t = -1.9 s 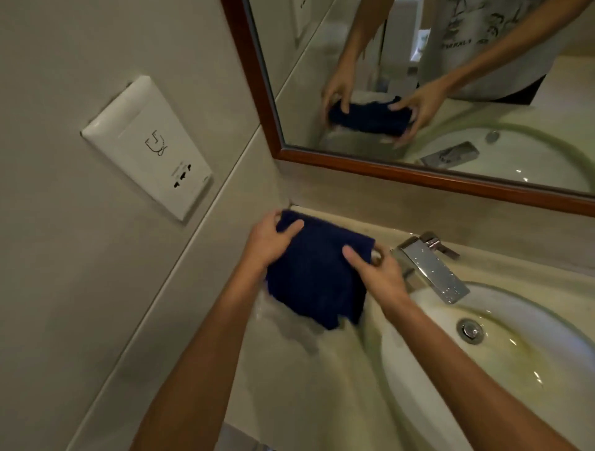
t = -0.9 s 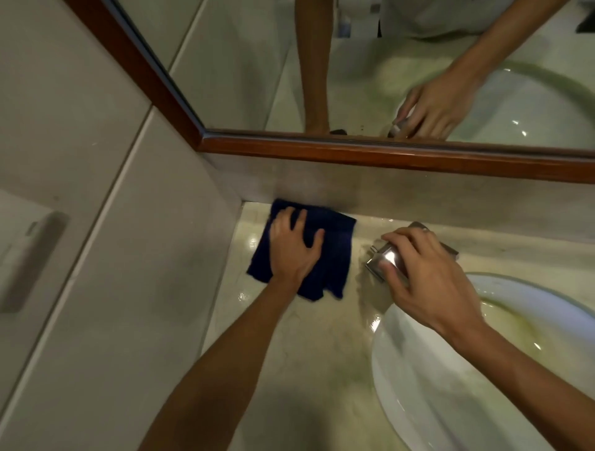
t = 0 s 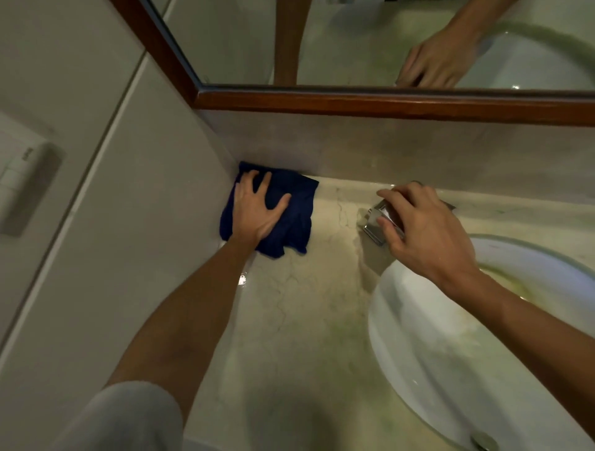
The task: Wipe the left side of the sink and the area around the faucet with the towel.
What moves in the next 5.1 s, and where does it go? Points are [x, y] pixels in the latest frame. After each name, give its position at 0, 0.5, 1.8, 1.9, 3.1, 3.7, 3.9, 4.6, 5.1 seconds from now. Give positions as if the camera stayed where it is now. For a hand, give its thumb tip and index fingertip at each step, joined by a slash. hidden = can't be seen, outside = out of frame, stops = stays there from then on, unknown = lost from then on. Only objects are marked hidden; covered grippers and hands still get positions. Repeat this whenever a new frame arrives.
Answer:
dark blue towel: [271, 210] [247, 298] outside [327, 444] [314, 209] [351, 277] [347, 275] [306, 227] [342, 394]
left hand: [285, 194]/[267, 176] [260, 282]/[239, 256] [388, 428]/[347, 393] [330, 419]/[295, 386] [343, 185]/[301, 179] [371, 253]/[331, 241] [368, 252]/[330, 239] [333, 207]/[302, 192] [368, 365]/[323, 342]

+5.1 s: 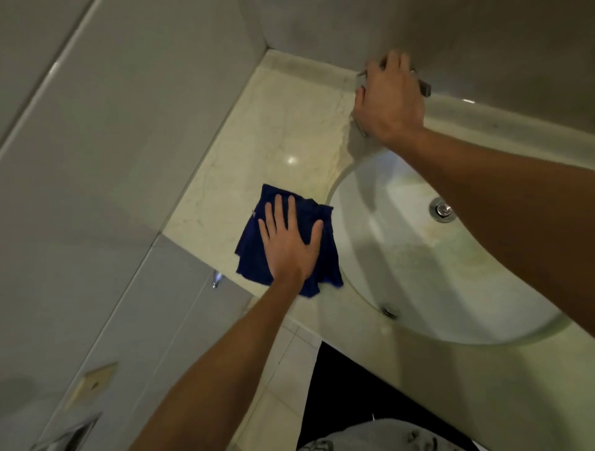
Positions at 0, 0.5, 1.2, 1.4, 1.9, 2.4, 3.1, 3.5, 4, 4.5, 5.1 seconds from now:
dark blue towel: [290, 240] [336, 309] [300, 152] [298, 146] [305, 148] [286, 140] [287, 141] [327, 84] [346, 78] [358, 79] [362, 80]
left hand: [317, 223]/[289, 201] [357, 286]/[319, 262] [331, 136]/[308, 110] [352, 172]/[317, 139] [313, 165]/[319, 151] [308, 144]/[287, 127] [317, 140]/[306, 123] [348, 86]/[356, 75] [367, 87]/[375, 85] [376, 89]/[384, 87] [344, 128]/[329, 101]
right hand: [364, 88]/[378, 73] [367, 89]/[376, 71] [364, 86]/[376, 70] [364, 87]/[376, 70] [361, 86]/[375, 72] [360, 88]/[374, 71] [361, 87]/[374, 70] [363, 91]/[374, 72] [363, 89]/[374, 68] [363, 89]/[374, 65] [465, 92]/[461, 79]

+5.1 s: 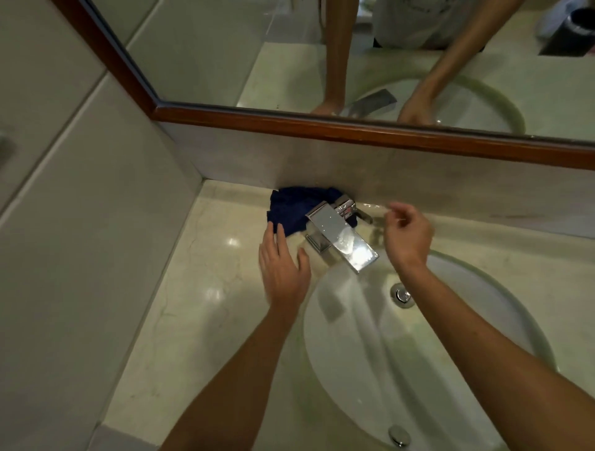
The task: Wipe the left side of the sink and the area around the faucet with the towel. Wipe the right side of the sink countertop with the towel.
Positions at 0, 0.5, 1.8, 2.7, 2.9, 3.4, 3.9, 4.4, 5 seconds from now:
dark blue towel: [305, 206] [321, 204] [438, 223] [377, 222] [377, 232] [406, 228] [515, 242] [410, 225] [424, 236]
left hand: [299, 249]/[278, 226] [297, 248]/[267, 228] [295, 250]/[277, 234] [293, 249]/[279, 232] [294, 248]/[280, 233] [294, 249]/[279, 233] [297, 248]/[280, 233] [296, 248]/[281, 233] [410, 266]/[406, 265]
right hand: [397, 213]/[390, 203] [362, 226]/[370, 222] [449, 234]/[435, 214] [368, 232]/[360, 215] [372, 246]/[360, 229] [410, 240]/[398, 221] [524, 249]/[517, 231] [418, 234]/[423, 210] [444, 248]/[461, 241]

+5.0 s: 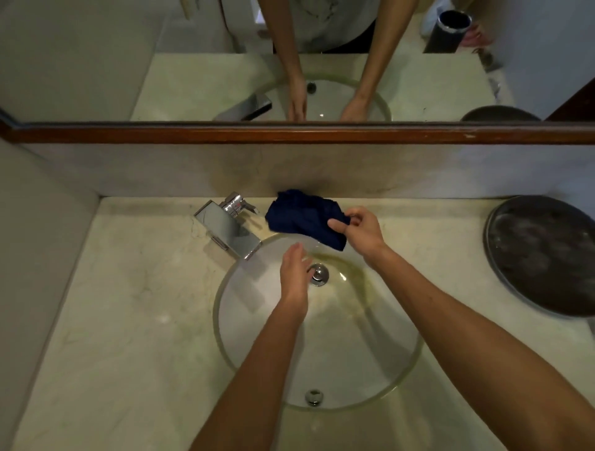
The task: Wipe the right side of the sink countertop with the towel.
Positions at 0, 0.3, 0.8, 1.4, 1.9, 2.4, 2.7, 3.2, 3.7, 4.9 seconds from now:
dark blue towel: [307, 218] [328, 245] [349, 258] [389, 266] [359, 295] [366, 319] [390, 326] [382, 225] [339, 221] [402, 226]
left hand: [301, 246]/[303, 246] [317, 230]/[353, 239] [324, 248]/[346, 251] [377, 299]/[365, 267] [359, 276]/[374, 275] [358, 292]/[366, 285] [365, 300]/[363, 293] [331, 287]/[332, 284] [321, 344]/[322, 346] [319, 360]/[322, 372]
right hand: [328, 225]/[342, 217] [341, 274]/[342, 237] [391, 236]/[379, 243] [432, 254]/[414, 252] [434, 277]/[433, 288] [403, 306]/[396, 295] [422, 318]/[421, 318] [414, 215]/[417, 198] [317, 225]/[325, 203] [389, 230]/[389, 206]

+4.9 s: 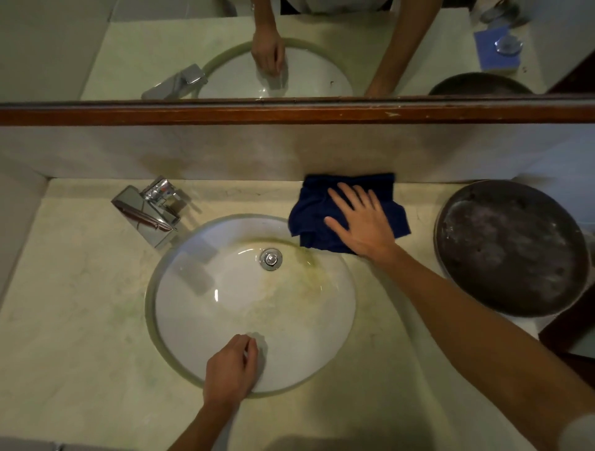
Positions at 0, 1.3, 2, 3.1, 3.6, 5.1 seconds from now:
dark blue towel: [347, 212] [441, 362] [365, 410] [367, 415] [355, 230] [412, 370]
left hand: [251, 345]/[250, 357] [249, 344]/[247, 364] [247, 342]/[247, 357] [211, 334]/[215, 342] [216, 332]/[217, 340] [213, 337]/[213, 354]
right hand: [330, 216]/[335, 191] [417, 358]/[430, 315] [340, 400]/[370, 361] [351, 399]/[382, 369] [336, 222]/[355, 198] [396, 362]/[418, 329]

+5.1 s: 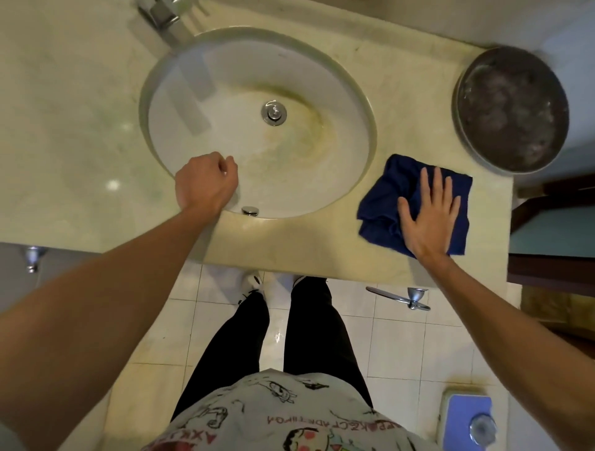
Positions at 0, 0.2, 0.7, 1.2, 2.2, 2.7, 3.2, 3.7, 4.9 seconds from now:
dark blue towel: [415, 206] [365, 228] [182, 226] [293, 249] [363, 62] [393, 177] [395, 219] [414, 208] [408, 160]
left hand: [227, 157]/[224, 178] [225, 156]/[226, 176] [156, 118]/[173, 123] [180, 152]/[190, 155] [211, 159]/[206, 160] [210, 157]/[208, 163] [359, 162]/[356, 152] [401, 179]/[405, 162] [247, 171]/[247, 179]
right hand: [404, 198]/[426, 172] [352, 220]/[375, 191] [148, 231]/[168, 192] [275, 259]/[279, 217] [349, 47]/[363, 23] [382, 170]/[403, 147] [448, 198]/[459, 183] [461, 187]/[475, 188] [393, 148]/[406, 138]

